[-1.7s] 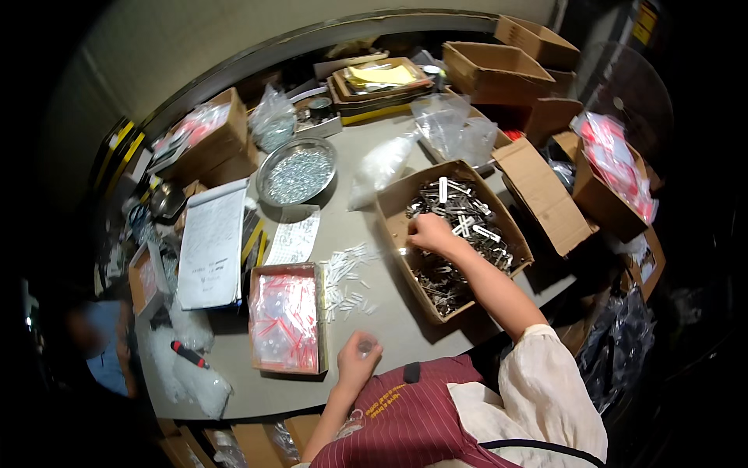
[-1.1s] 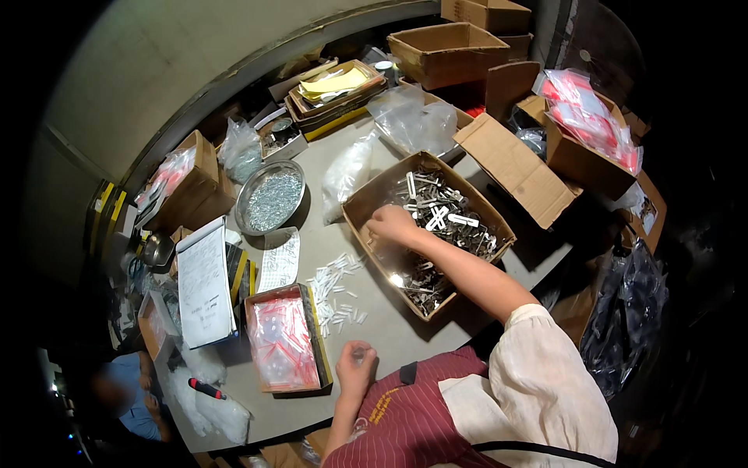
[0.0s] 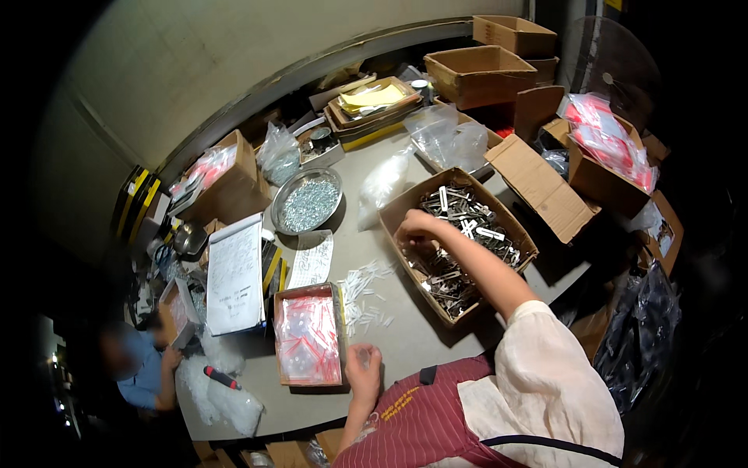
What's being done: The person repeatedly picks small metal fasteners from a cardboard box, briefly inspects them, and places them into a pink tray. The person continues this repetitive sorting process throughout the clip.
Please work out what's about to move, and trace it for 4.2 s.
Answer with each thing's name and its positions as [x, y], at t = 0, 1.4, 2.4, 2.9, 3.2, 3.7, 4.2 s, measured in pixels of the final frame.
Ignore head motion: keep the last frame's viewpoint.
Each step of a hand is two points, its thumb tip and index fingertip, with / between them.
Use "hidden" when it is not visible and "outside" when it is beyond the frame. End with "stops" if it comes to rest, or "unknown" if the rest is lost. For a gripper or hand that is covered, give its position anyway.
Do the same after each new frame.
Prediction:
small clear zip bag: [363, 356] [374, 347] [373, 332] [356, 330] [345, 342] [334, 397] [322, 418]
slotted metal bracket: hidden [401, 242] [380, 292] [362, 332] [356, 341] hidden hidden
left hand: [376, 351]/[370, 348] [386, 344]/[381, 340] [389, 333]/[383, 322] [358, 332]/[361, 318] [332, 334]/[335, 333] [322, 394]/[323, 393] [314, 413]/[314, 413]
right hand: [400, 237]/[404, 239] [403, 247]/[408, 244] [364, 342]/[386, 344] [362, 317]/[360, 311] [352, 324]/[348, 311] [342, 387]/[335, 380] [322, 410]/[310, 406]

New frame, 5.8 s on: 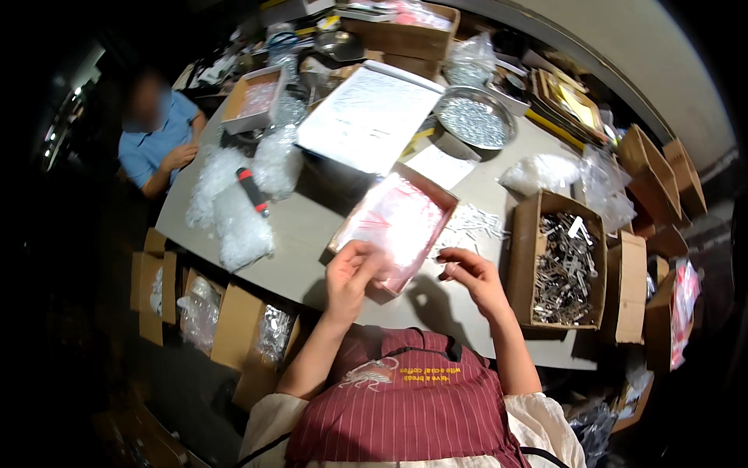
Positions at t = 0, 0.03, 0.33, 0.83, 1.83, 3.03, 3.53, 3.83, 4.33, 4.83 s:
small clear zip bag: [376, 264] [380, 266] [396, 282] [412, 289] [475, 310] [500, 285] [492, 293] [498, 281] [433, 297] hidden
slotted metal bracket: hidden hidden hidden hidden hidden [539, 267] [495, 291] [500, 283] hidden hidden
left hand: [378, 259]/[378, 249] [378, 259]/[378, 250] [394, 276]/[402, 269] [424, 290]/[413, 290] [471, 309]/[488, 287] [511, 290]/[507, 274] [497, 304]/[500, 284] [485, 279]/[485, 273] [428, 285]/[428, 283] [259, 319]/[256, 316]
right hand: [452, 263]/[445, 257] [460, 263]/[455, 257] [470, 280]/[475, 265] [471, 292]/[475, 290] [486, 342]/[472, 318] [559, 266]/[559, 262] [512, 311]/[510, 292] [513, 288]/[518, 279] [443, 298]/[445, 291] [387, 237]/[401, 233]

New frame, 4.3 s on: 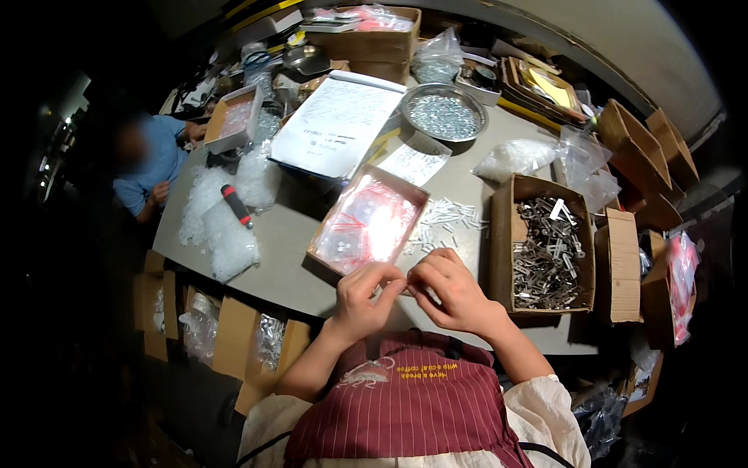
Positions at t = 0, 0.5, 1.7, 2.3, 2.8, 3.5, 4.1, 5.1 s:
small clear zip bag: hidden hidden [350, 247] [425, 285] [427, 285] [432, 296] [408, 291] [413, 295]
left hand: [398, 277]/[397, 275] [254, 325]/[251, 323] [357, 244]/[348, 249] [433, 292]/[420, 281] [428, 292]/[423, 275] [433, 298]/[435, 284] [419, 296]/[417, 285] [426, 298]/[425, 286]
right hand: [414, 289]/[415, 282] [367, 237]/[380, 231] [450, 254]/[455, 246] [451, 261]/[460, 260] [445, 278]/[447, 269] [461, 312]/[445, 293] [499, 230]/[502, 228] [525, 219]/[525, 226]

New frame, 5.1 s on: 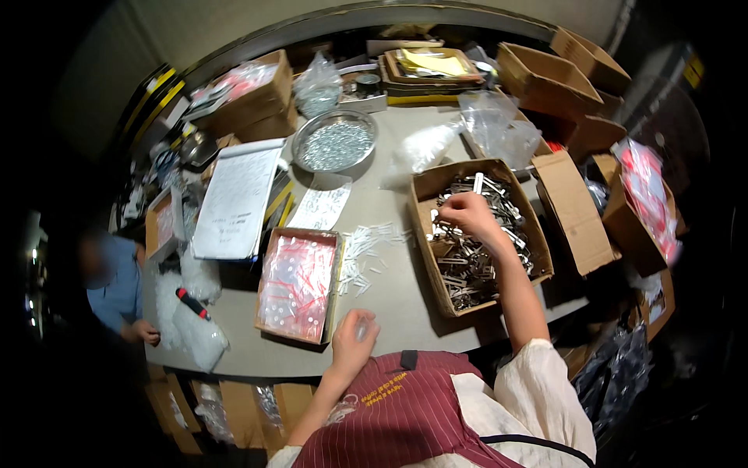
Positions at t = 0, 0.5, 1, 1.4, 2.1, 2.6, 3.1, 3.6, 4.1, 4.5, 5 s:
small clear zip bag: [361, 330] [387, 305] [372, 314] [367, 314] [378, 311] [372, 308] [364, 304] [346, 314] [335, 319] [305, 323] [273, 343]
slotted metal bracket: [439, 215] [415, 255] [382, 305] [373, 309] hidden hidden [371, 302] [353, 312] [334, 321] [320, 328] [288, 344]
left hand: [375, 327]/[369, 318] [400, 303]/[390, 290] [388, 313]/[374, 300] [387, 309]/[376, 299] [411, 323]/[384, 285] [394, 326]/[382, 285] [387, 312]/[365, 273] [352, 312]/[350, 298] [324, 309]/[324, 306] [292, 307]/[298, 307] [252, 335]/[261, 330]
right hand: [441, 213]/[447, 219] [394, 300]/[400, 293] [399, 282]/[406, 277] [379, 307]/[385, 300] [378, 309]/[382, 306] [380, 331]/[379, 327] [372, 302]/[365, 284] [367, 306]/[364, 294] [338, 311]/[340, 299] [311, 308]/[320, 299] [275, 318]/[283, 318]

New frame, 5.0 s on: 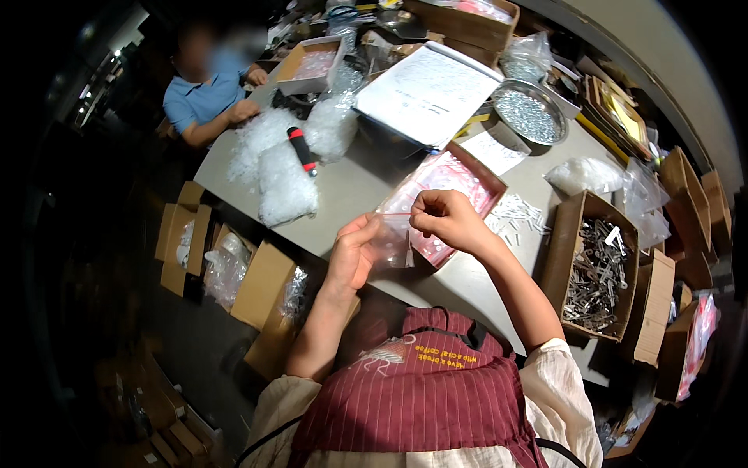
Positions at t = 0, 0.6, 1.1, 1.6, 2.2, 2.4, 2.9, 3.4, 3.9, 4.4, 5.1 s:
small clear zip bag: [393, 241] [300, 272] hidden hidden hidden hidden hidden hidden hidden hidden hidden
small clear zip bag: hidden [429, 206] [458, 240] [472, 300] [469, 288] [469, 290] [489, 287] [509, 292] [497, 297] [493, 291] [505, 264]
slotted metal bracket: hidden hidden hidden hidden hidden hidden hidden hidden hidden [589, 256] [551, 278]
left hand: [374, 219]/[386, 220] [288, 271]/[293, 268] [438, 235]/[434, 210] [467, 283]/[470, 277] [468, 283]/[473, 278] [471, 278]/[472, 278] [490, 291]/[486, 283] [501, 298]/[511, 281] [500, 295]/[505, 288] [499, 292]/[500, 287] [525, 263]/[522, 259]
right hand: [416, 220]/[423, 224] [448, 200]/[449, 198] [476, 248]/[468, 244] [505, 261]/[506, 247] [503, 254]/[507, 251] [518, 249]/[523, 251] [526, 287]/[523, 273] [535, 309]/[528, 284] [543, 302]/[538, 287] [585, 256]/[590, 253] [558, 281]/[559, 279]

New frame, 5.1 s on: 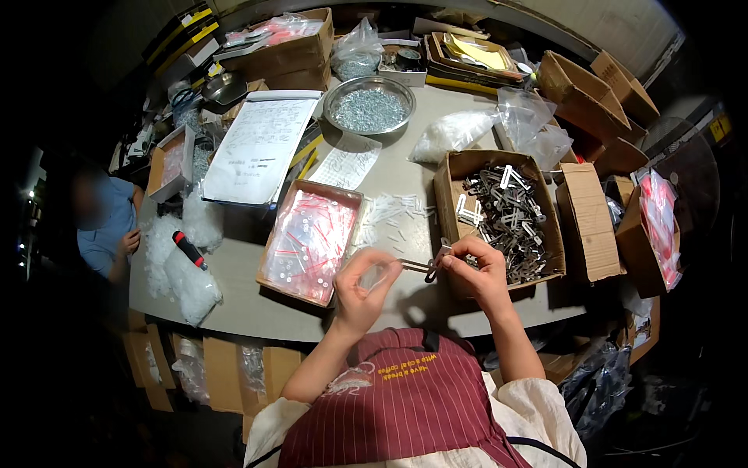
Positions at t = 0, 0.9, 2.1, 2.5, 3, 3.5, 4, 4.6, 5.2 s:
small clear zip bag: [374, 277] [386, 282] [395, 272] [402, 279] [401, 283] [377, 269] [299, 323] hidden hidden
slotted metal bracket: [437, 262] [423, 237] [414, 250] [412, 265] [409, 286] [375, 280] hidden hidden hidden
small clear zip bag: hidden hidden hidden hidden hidden hidden hidden [327, 237] [352, 315]
left hand: [395, 266]/[391, 263] [382, 255]/[386, 258] [408, 271]/[404, 263] [415, 274]/[408, 263] [408, 282]/[412, 268] [361, 256]/[363, 252] [279, 310]/[286, 310] [235, 351]/[232, 345] [347, 324]/[347, 305]
right hand: [446, 262]/[448, 259] [428, 247]/[430, 249] [427, 257]/[426, 246] [430, 276]/[413, 263] [424, 276]/[415, 263] [392, 256]/[395, 242] [309, 313]/[309, 301] [330, 229]/[327, 222] [362, 321]/[353, 299]

